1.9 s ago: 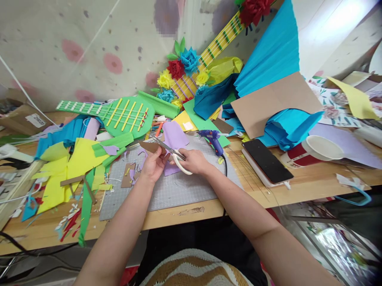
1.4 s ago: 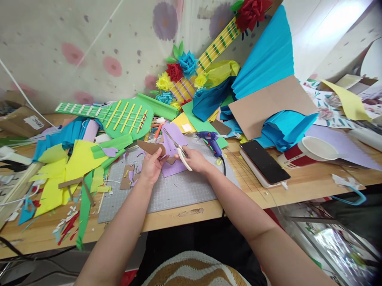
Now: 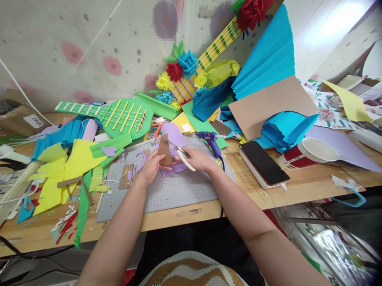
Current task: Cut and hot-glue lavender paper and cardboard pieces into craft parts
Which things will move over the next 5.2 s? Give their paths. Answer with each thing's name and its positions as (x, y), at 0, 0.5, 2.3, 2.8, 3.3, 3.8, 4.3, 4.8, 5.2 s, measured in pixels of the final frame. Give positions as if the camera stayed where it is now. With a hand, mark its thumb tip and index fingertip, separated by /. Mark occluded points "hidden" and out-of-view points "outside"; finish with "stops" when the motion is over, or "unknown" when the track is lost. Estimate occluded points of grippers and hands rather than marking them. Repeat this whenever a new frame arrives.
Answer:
white-handled scissors: (180, 153) (181, 156) (186, 145) (185, 146) (179, 146) (187, 140) (176, 155) stops
leaf-shaped brown cardboard piece: (165, 150) (169, 158) (170, 160) (168, 159) (167, 163) (163, 151) (147, 149) stops
left hand: (167, 155)/(168, 151) (168, 152)/(171, 156) (173, 157)/(171, 156) (169, 161)/(170, 157) (171, 165)/(170, 166) (174, 156)/(173, 151) (158, 148)/(157, 147) stops
right hand: (175, 159)/(182, 158) (177, 162)/(185, 169) (182, 150)/(189, 154) (181, 154)/(185, 154) (176, 160)/(180, 155) (175, 150)/(183, 147) (174, 168)/(182, 159) stops

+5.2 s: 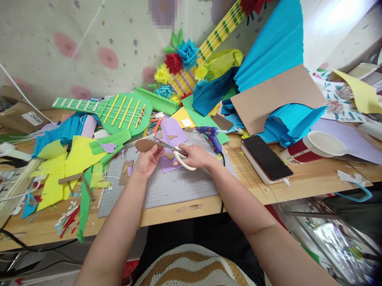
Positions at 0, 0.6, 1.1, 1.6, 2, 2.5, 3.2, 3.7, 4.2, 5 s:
leaf-shaped brown cardboard piece: (147, 145) (146, 145) (146, 145) (147, 145) (147, 145) (147, 145) (151, 146) (150, 147) (150, 146) (157, 148)
left hand: (158, 145)/(156, 143) (158, 146)/(156, 142) (158, 144)/(156, 143) (159, 145)/(157, 142) (159, 145)/(157, 143) (159, 146)/(157, 143) (163, 148)/(162, 145) (162, 148)/(161, 144) (162, 148)/(160, 145) (170, 154)/(169, 150)

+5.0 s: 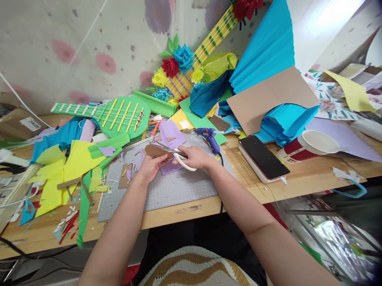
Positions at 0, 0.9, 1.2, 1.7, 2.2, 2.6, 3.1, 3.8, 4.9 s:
leaf-shaped brown cardboard piece: (156, 151) (157, 152) (157, 152) (160, 153) (160, 154) (160, 154) (161, 155) (161, 156) (159, 158)
left hand: (169, 156)/(168, 152) (169, 157)/(169, 153) (169, 158)/(169, 153) (171, 159)/(170, 155) (172, 160)/(171, 155) (171, 161)/(171, 155) (172, 162)/(173, 158) (173, 163)/(173, 158) (169, 166)/(168, 160)

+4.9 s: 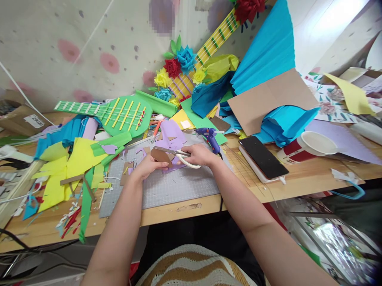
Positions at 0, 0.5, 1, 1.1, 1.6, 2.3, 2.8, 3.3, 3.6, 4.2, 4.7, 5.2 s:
left hand: (170, 165)/(170, 159) (169, 167)/(169, 162) (162, 148)/(160, 148) (164, 150)/(162, 150) (164, 152)/(161, 152) (164, 152)/(160, 153) (164, 153)/(164, 152) (163, 153)/(163, 153) (162, 153)/(162, 153) (163, 154)/(163, 152) (163, 155)/(161, 154) (162, 156)/(160, 156)

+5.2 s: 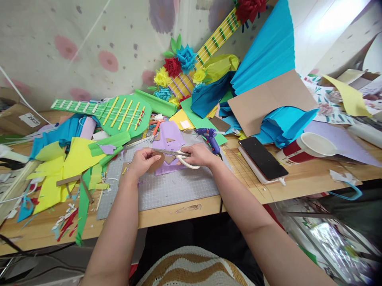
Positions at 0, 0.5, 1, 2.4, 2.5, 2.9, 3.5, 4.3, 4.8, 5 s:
white-handled scissors: (177, 154) (180, 145) (180, 147) (185, 140) (180, 144) (174, 154) (175, 154) stops
leaf-shaped brown cardboard piece: (156, 162) (163, 155) (163, 154) (157, 145) (159, 148) (163, 156) (163, 153) (163, 154) (166, 156) (166, 156)
left hand: (162, 156)/(160, 156) (159, 150)/(154, 148) (159, 150)/(154, 147) (155, 150)/(151, 147) (160, 153)/(157, 147) (166, 153)/(166, 149) (162, 151)/(161, 147) (162, 151)/(163, 150) (165, 153)/(163, 152) (165, 153)/(163, 152)
right hand: (177, 163)/(185, 159) (178, 151)/(184, 151) (177, 154)/(185, 153) (181, 147)/(189, 148) (177, 151)/(185, 150) (172, 163)/(180, 157) (174, 163)/(182, 159) stops

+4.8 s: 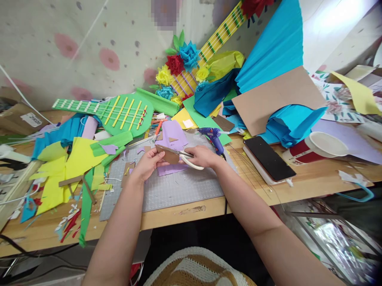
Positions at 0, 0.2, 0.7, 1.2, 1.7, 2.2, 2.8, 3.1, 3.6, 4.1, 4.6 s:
white-handled scissors: (180, 153) (180, 154) (182, 152) (180, 154) (179, 154) (179, 154) (180, 154) (179, 153) (180, 155) (179, 153) (185, 144)
right hand: (179, 162)/(187, 160) (179, 161)/(187, 161) (181, 160)/(188, 160) (178, 164)/(186, 159) (177, 164)/(186, 159) (177, 163)/(185, 159) (178, 162)/(186, 160) (179, 161)/(186, 160) (178, 164)/(186, 160) (177, 163)/(185, 159) (182, 151)/(188, 152)

